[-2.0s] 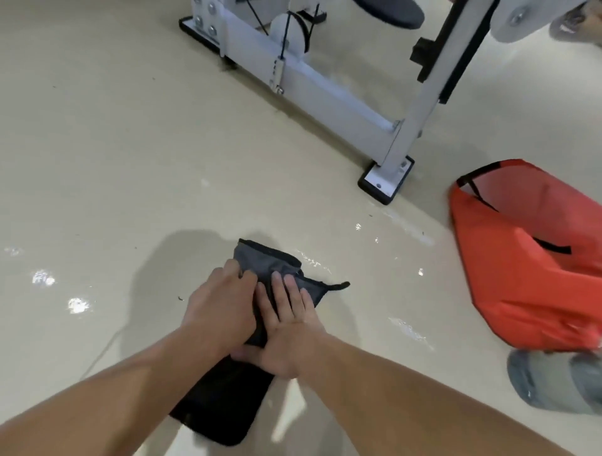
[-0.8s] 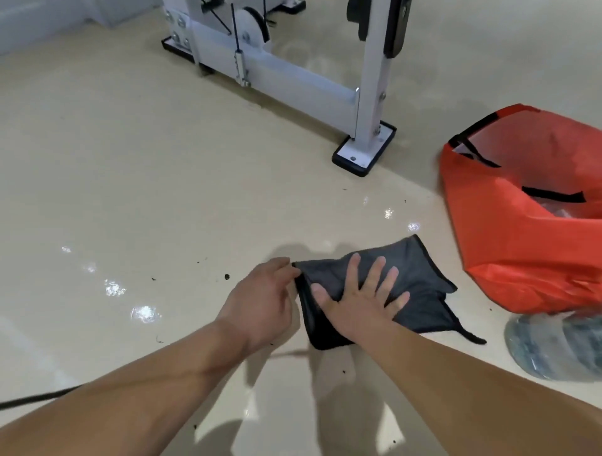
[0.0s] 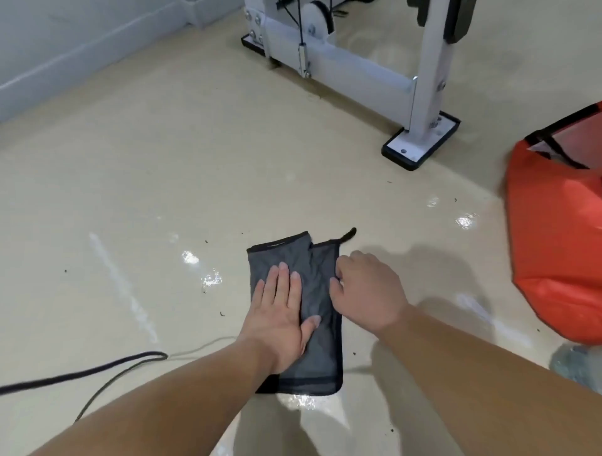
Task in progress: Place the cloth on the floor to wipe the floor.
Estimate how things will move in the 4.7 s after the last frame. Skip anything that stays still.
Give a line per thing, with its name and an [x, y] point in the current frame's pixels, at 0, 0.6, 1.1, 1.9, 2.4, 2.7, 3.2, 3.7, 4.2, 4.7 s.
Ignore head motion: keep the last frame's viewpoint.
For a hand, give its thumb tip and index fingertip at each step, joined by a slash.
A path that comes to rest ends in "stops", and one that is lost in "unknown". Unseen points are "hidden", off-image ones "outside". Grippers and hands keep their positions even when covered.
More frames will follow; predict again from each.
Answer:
grey cloth with green lining: [303, 315] [256, 324] [200, 307] [17, 362] outside outside outside outside outside outside
left hand: [314, 312]/[292, 272] [198, 300]/[191, 304] [250, 297]/[218, 258] [48, 350]/[38, 316] outside outside outside outside outside outside
right hand: [335, 275]/[341, 274] [283, 288]/[282, 289] [259, 312]/[253, 322] [46, 341]/[58, 328] [9, 360]/[22, 343] outside outside outside outside outside

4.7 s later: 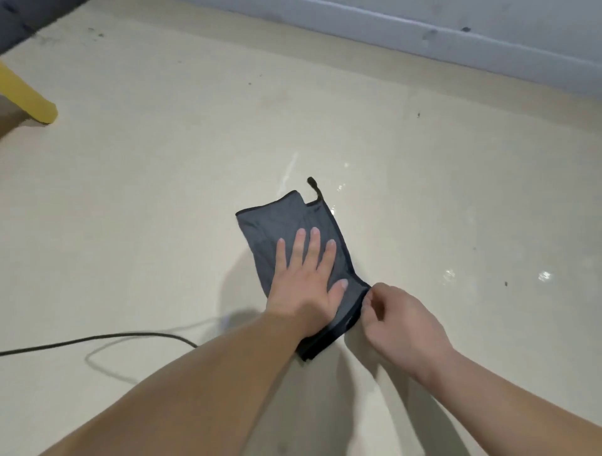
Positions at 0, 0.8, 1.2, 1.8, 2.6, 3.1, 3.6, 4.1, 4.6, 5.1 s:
grey cloth with green lining: [303, 263] outside outside outside outside outside outside outside hidden hidden
left hand: [341, 277]/[328, 238] outside outside outside outside outside outside outside unknown
right hand: [370, 302]/[375, 316] outside outside outside outside outside unknown

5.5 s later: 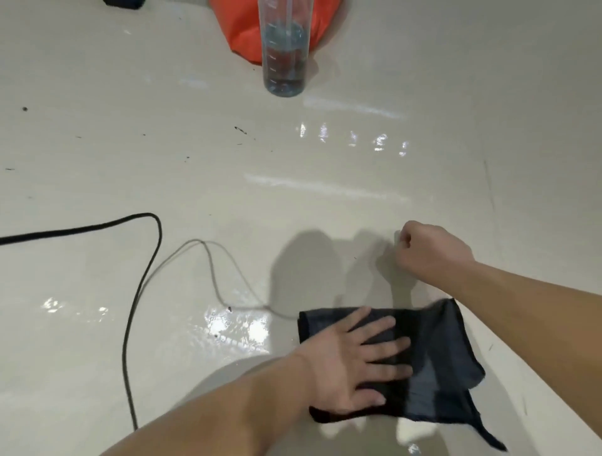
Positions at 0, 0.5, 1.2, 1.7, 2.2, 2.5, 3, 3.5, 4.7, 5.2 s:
grey cloth with green lining: [395, 362] [113, 339] [51, 413] [21, 371] [56, 333] [253, 392] [318, 446] outside outside outside
left hand: [380, 392]/[400, 366] [138, 343]/[106, 325] [99, 416]/[67, 381] [80, 382]/[53, 349] [102, 360]/[86, 318] outside/[277, 397] outside/[340, 433] outside outside outside
right hand: [411, 245]/[406, 250] [248, 263]/[250, 261] [195, 327]/[192, 322] [193, 396]/[202, 380] outside/[227, 435] outside outside outside outside outside

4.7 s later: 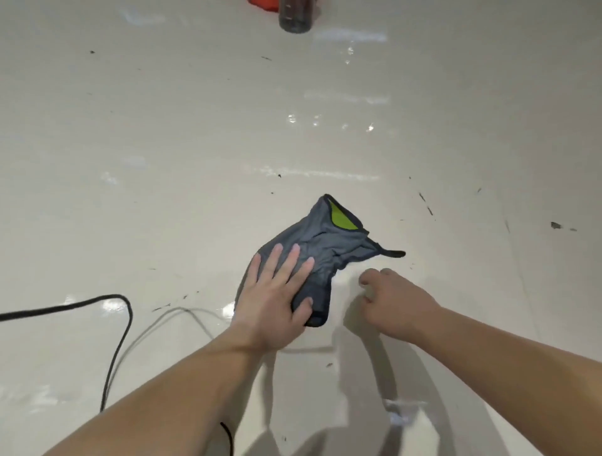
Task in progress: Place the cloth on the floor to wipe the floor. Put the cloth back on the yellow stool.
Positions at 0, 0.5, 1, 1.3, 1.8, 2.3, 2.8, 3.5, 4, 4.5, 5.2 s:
grey cloth with green lining: [306, 259] [120, 356] [106, 372] [119, 367] outside outside outside outside outside outside outside
left hand: [308, 298]/[309, 258] [155, 393]/[115, 366] [126, 395]/[108, 361] [176, 386]/[144, 353] outside outside outside outside/[247, 441] outside outside outside
right hand: [363, 294]/[361, 283] [211, 372]/[194, 345] [217, 384]/[205, 347] [186, 402]/[177, 387] outside outside outside [259, 452]/[246, 443] outside outside outside

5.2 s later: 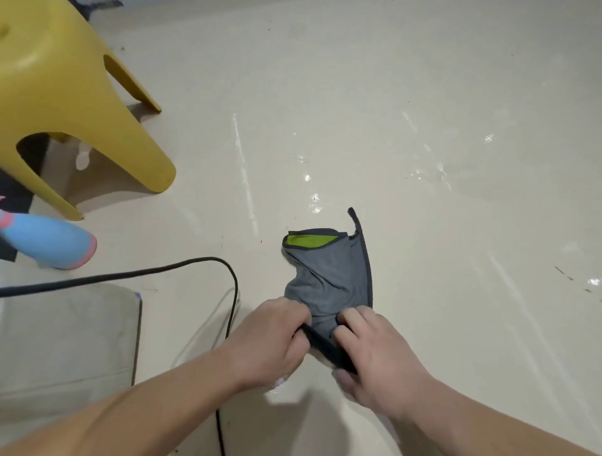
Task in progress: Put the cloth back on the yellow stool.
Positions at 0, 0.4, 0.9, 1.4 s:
grey cloth with green lining: [331, 290] [326, 294] [333, 297] [260, 143]
left hand: [299, 333]/[298, 335] [298, 254]/[300, 252] [323, 286]/[319, 280] [225, 115]/[237, 118]
right hand: [338, 378]/[344, 352] [357, 275]/[352, 266] [357, 270]/[353, 280] [287, 140]/[271, 152]

